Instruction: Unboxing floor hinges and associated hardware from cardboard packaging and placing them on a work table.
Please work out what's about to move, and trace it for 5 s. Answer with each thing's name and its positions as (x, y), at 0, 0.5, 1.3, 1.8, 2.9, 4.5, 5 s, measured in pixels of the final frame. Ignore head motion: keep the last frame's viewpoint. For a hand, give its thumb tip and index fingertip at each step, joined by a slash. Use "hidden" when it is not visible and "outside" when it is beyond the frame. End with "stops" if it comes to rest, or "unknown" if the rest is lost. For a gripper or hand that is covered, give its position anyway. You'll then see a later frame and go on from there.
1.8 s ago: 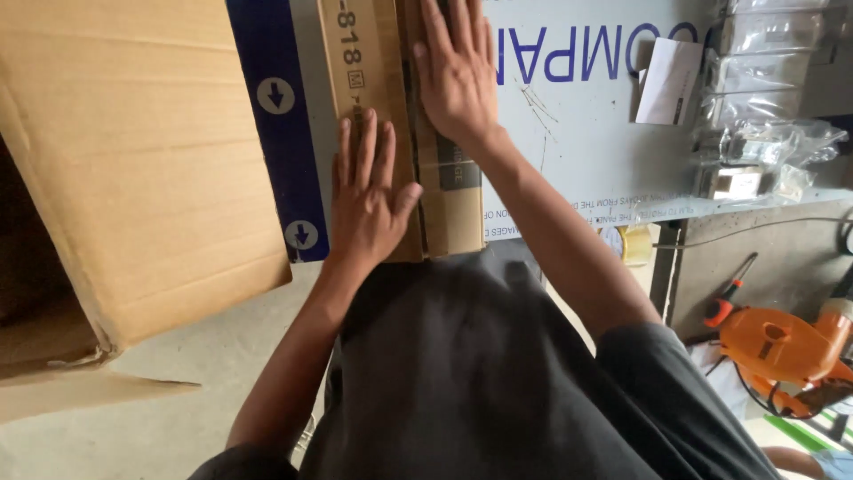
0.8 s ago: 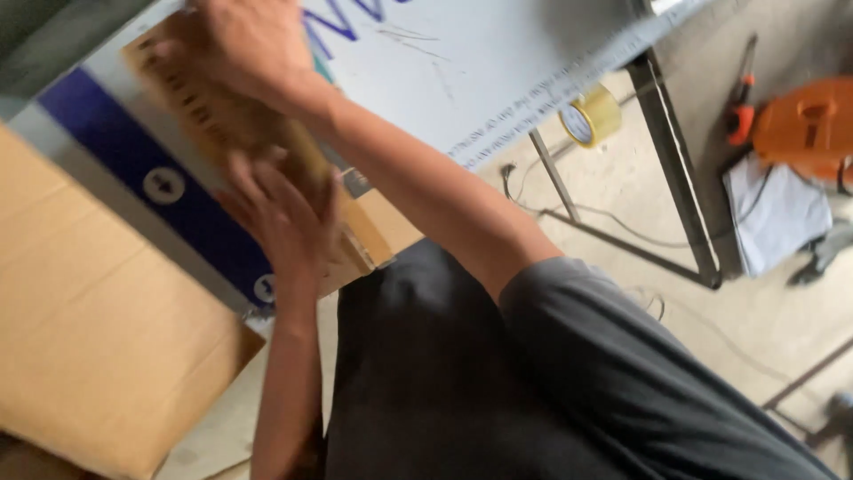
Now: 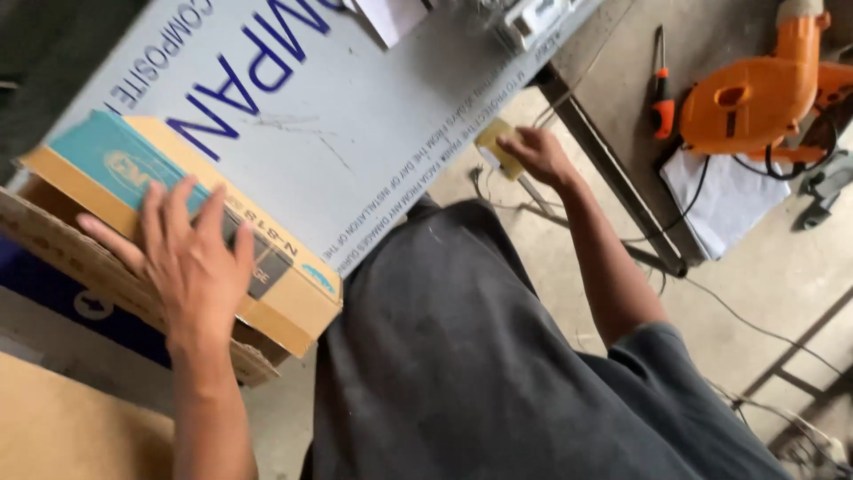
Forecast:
roll of clear yellowish packing tape: (503, 148) (534, 149) (439, 189) (381, 206) hidden hidden hidden
left hand: (245, 216)/(230, 187) (502, 144)/(522, 80) (386, 176)/(391, 163) (317, 239)/(324, 244) (359, 218)/(364, 208) unknown
right hand: (499, 140)/(509, 157) (507, 151)/(538, 153) (438, 262)/(472, 219) (369, 246)/(406, 210) (366, 249)/(372, 186) unknown

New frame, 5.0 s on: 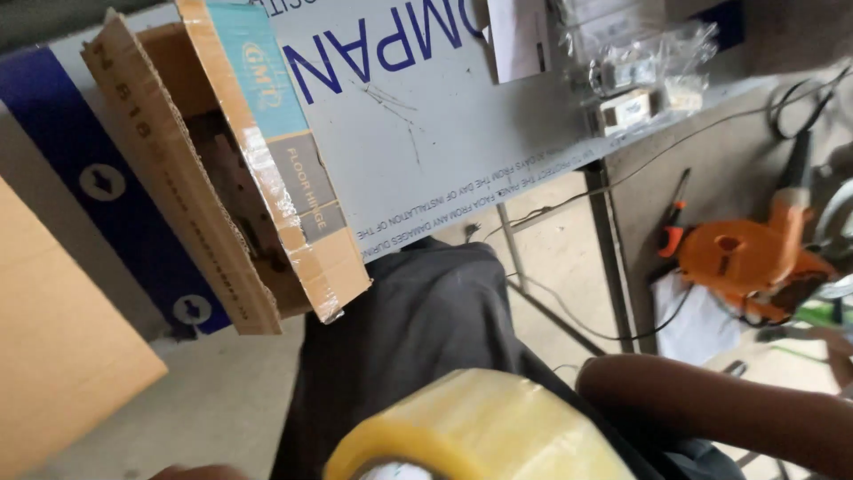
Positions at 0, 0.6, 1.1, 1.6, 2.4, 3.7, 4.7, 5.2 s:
roll of clear yellowish packing tape: hidden (535, 138) (524, 151) (526, 226) (553, 266) (491, 258) (475, 242) (461, 230)
strip of clear tape: hidden (801, 344) (727, 237) (705, 222) (554, 316) hidden hidden hidden

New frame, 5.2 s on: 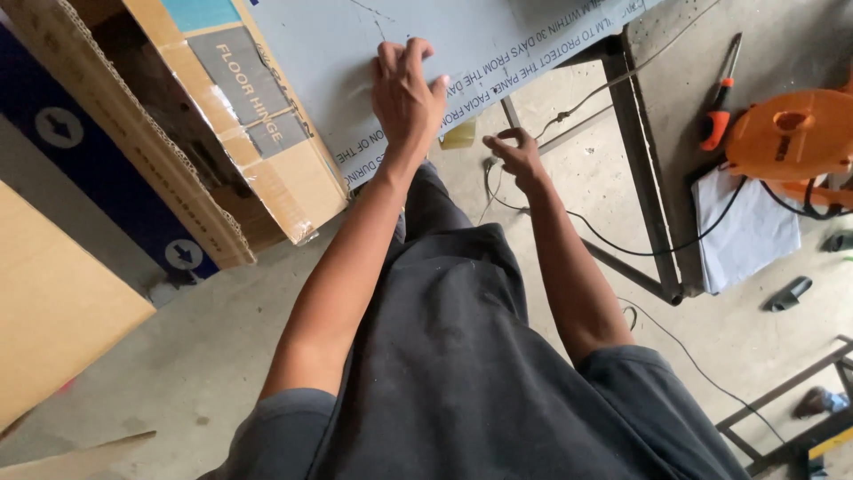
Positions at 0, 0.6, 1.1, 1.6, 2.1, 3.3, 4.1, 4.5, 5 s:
GMT floor hinge cardboard box: (200, 107) (200, 107) (170, 96) (79, 80) stops
left hand: (442, 80)/(424, 58) outside (204, 87)/(86, 54) outside outside outside outside outside outside
right hand: (486, 141)/(496, 140) (550, 112)/(519, 30) outside outside outside outside outside outside outside

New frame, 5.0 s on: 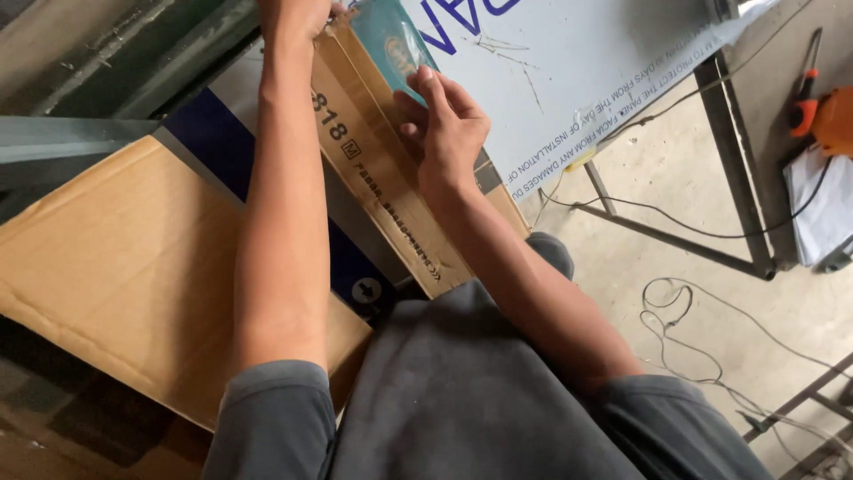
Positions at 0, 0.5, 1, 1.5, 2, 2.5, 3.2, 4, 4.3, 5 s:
roll of clear yellowish packing tape: (578, 160) (578, 160) (578, 160) (578, 160) (578, 160) (587, 139) (604, 136) (583, 143) (582, 144) (587, 148)
left hand: outside (353, 2)/outside outside outside outside (399, 27)/outside (533, 138)/(506, 102) (602, 105)/(597, 111) (598, 104)/(591, 107) (598, 96)/(592, 88)
right hand: (424, 67)/(418, 69) (437, 100)/(430, 110) (365, 135)/(369, 20) (431, 199)/(449, 105) (630, 140)/(653, 120) (584, 141)/(576, 136) (614, 144)/(597, 135) (578, 150)/(572, 138) (581, 152)/(575, 138) (586, 148)/(575, 132)

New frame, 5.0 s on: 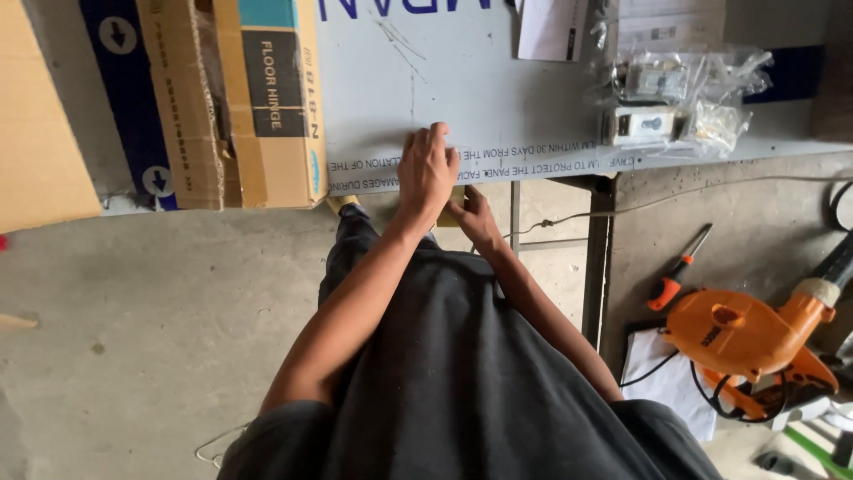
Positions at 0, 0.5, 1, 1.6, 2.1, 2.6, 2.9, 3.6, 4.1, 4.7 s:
GMT floor hinge cardboard box: (233, 80) (233, 80) (233, 80) (233, 80) (233, 80) (233, 80) (233, 80) (233, 80) (233, 80) (241, 57)
roll of clear yellowish packing tape: (452, 208) (463, 226) (467, 231) (433, 252) (125, 115) (139, 72) (162, 39) (172, 19) (130, 118) (159, 148)
left hand: (450, 148)/(445, 134) (442, 186)/(462, 174) (424, 161)/(430, 147) (425, 183)/(426, 180) unknown
right hand: (446, 204)/(451, 188) (452, 194)/(456, 194) (459, 225)/(461, 213) (398, 275)/(417, 263) (5, 187)/(73, 112) (2, 51)/(71, 31) (21, 16)/(92, 18) (50, 3)/outside (56, 115)/(79, 67) (99, 151)/(133, 116)

